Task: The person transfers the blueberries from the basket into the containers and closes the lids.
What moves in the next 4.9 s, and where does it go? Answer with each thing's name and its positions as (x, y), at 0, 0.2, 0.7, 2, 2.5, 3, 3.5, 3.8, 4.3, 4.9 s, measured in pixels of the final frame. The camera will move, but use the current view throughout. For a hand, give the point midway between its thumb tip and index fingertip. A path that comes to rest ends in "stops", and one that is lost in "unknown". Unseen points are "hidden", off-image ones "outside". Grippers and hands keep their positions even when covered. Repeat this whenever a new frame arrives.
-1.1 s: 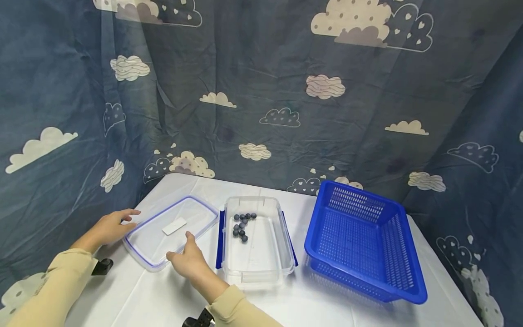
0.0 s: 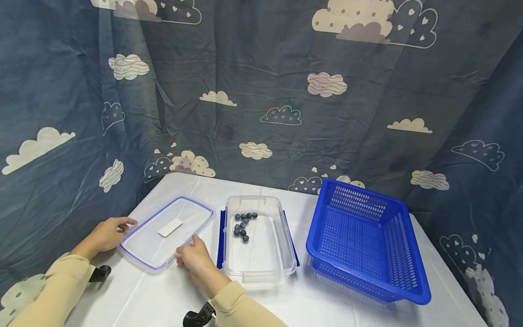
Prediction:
clear plastic lid with blue rim: (168, 232) (167, 230) (167, 217) (237, 196) (266, 194) (272, 189) (270, 182) (266, 186) (264, 192) (260, 211)
left hand: (139, 227) (136, 226) (137, 220) (204, 211) (234, 205) (235, 188) (239, 188) (237, 186) (238, 188) (237, 203)
right hand: (194, 241) (193, 238) (198, 225) (280, 207) (308, 202) (313, 189) (314, 180) (311, 180) (308, 182) (296, 201)

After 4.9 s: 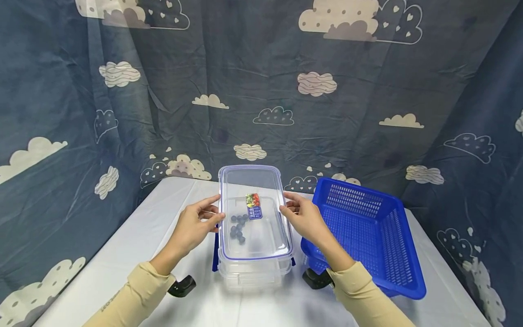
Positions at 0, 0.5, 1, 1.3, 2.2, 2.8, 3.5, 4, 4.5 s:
clear plastic lid with blue rim: (253, 212) (251, 223) (252, 229) stops
left hand: (231, 205) (230, 216) (231, 222) (231, 224) (231, 225) (229, 223) (223, 232) (227, 239) (227, 234)
right hand: (289, 200) (284, 213) (281, 220) (281, 221) (282, 223) (281, 232) (290, 244) (286, 247) (288, 243)

